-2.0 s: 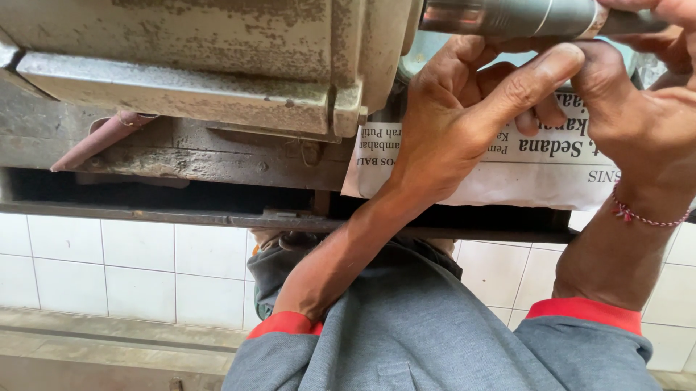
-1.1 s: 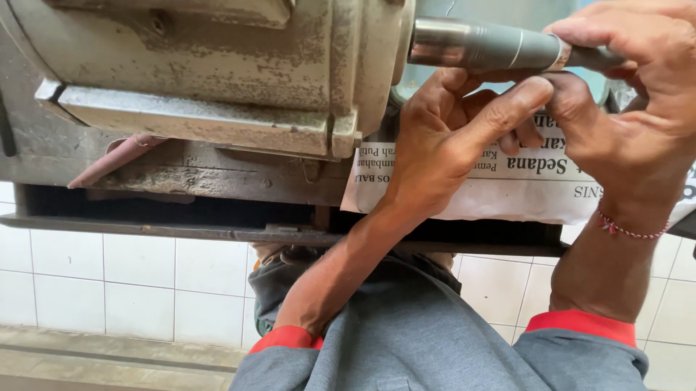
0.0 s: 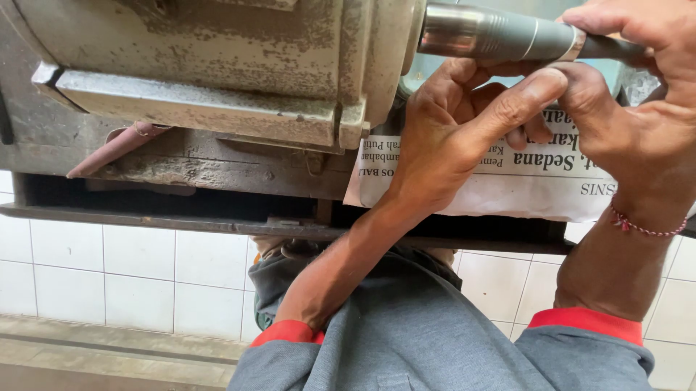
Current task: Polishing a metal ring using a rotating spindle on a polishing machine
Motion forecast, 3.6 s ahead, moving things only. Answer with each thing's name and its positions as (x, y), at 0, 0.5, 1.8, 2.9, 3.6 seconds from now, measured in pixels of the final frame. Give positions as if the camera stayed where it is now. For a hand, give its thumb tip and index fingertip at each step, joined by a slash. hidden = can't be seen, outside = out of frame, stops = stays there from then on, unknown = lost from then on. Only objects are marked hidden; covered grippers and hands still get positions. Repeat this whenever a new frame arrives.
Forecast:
right hand: (567, 54)/(589, 20) (565, 47)/(587, 20) (571, 54)/(582, 26) (568, 51)/(600, 31) (569, 49)/(601, 29)

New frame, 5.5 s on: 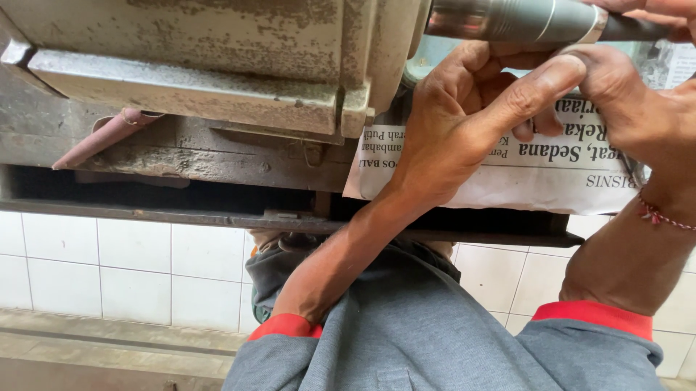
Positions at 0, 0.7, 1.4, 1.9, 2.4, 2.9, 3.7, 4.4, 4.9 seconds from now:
wide silver metal ring: (597, 25) (595, 24) (601, 27) (613, 31) (603, 32) (603, 31) (683, 37) (633, 94) (644, 94)
left hand: (563, 79)/(563, 47) (563, 77)/(559, 52) (563, 79)/(563, 49) (561, 79)/(564, 54) (559, 79)/(560, 54) (563, 78)/(567, 50) (580, 107)/(593, 70) (606, 129)/(615, 75) (608, 111)/(620, 61)
right hand: (574, 46)/(565, 91) (549, 71)/(546, 121) (563, 52)/(557, 128) (593, 38)/(620, 23) (587, 45)/(625, 24) (576, 53)/(574, 92) (643, 67)/(663, 54) (614, 110)/(650, 69) (627, 101)/(650, 75)

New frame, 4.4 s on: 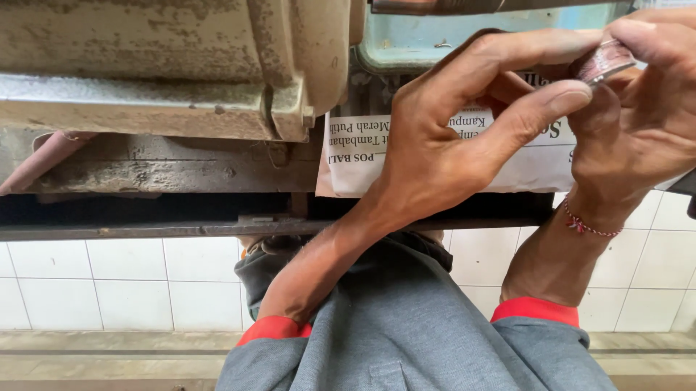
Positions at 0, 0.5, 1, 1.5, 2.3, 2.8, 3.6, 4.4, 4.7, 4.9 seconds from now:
wide silver metal ring: (605, 62) (618, 61) (605, 65) (610, 73) (605, 6) (577, 6) (573, 2) stops
left hand: (577, 104)/(583, 42) (579, 84)/(588, 26) (573, 87)/(587, 38) (576, 79)/(586, 84) (551, 67)/(567, 54) (543, 63)/(556, 42) (525, 59)/(534, 27) stops
right hand: (587, 81)/(623, 32) (602, 69)/(624, 39) (589, 74)/(623, 47) (587, 88)/(630, 42) (602, 14)/(583, 31) (584, 8)/(586, 26) outside/(595, 42) (578, 2)/(580, 24) outside/(581, 43) outside/(567, 45)

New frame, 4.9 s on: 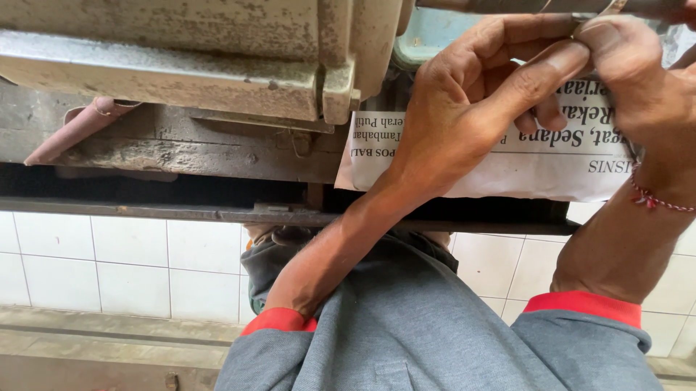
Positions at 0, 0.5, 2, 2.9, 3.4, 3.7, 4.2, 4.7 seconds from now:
right hand: (613, 9)/(599, 54) (601, 15)/(586, 81) (589, 24)/(584, 100) (584, 28)/(540, 81) (614, 12)/(625, 26) (613, 13)/(623, 40) (582, 26)/(568, 101) (589, 26)/(574, 102)

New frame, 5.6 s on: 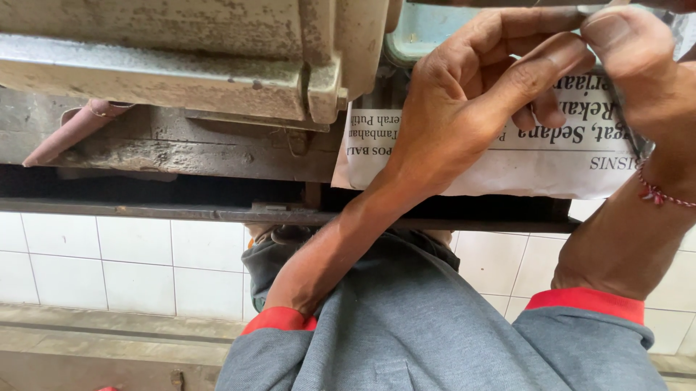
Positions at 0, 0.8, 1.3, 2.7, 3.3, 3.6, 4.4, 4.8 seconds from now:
wide silver metal ring: (618, 2) (619, 6) (614, 3) outside outside stops
left hand: (564, 59)/(574, 21) (559, 57)/(572, 23) (557, 61)/(567, 27) (564, 45)/(582, 12) (562, 49)/(577, 11) (559, 49)/(573, 15) stops
right hand: (585, 15)/(490, 48) (595, 24)/(542, 47) (610, 11)/(611, 53) outside outside outside outside (607, 1)/outside

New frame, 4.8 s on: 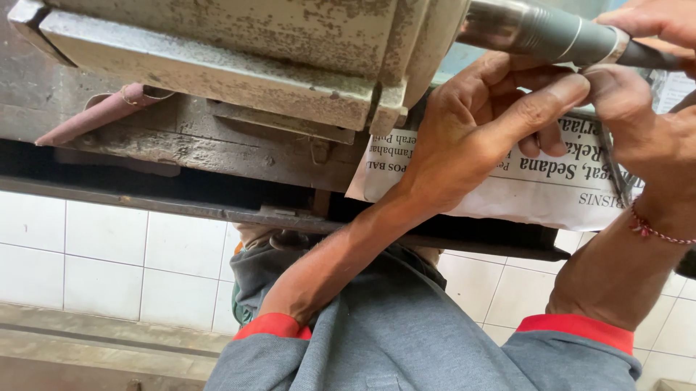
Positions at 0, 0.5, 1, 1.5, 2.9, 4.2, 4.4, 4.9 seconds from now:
wide silver metal ring: (616, 47) (617, 46) (615, 45) (614, 46) (692, 95) (653, 127) (651, 128) (647, 125)
left hand: (572, 94)/(577, 69) (572, 92)/(579, 70) (571, 93)/(580, 72) (569, 92)/(579, 68) (605, 128)/(626, 97) (611, 156)/(630, 108) stops
right hand: (606, 62)/(606, 31) (607, 62)/(600, 39) (605, 62)/(598, 37) (612, 62)/(604, 36) outside/(685, 101) (645, 124)/(662, 111) (638, 126)/(661, 112) (642, 128)/(628, 137)

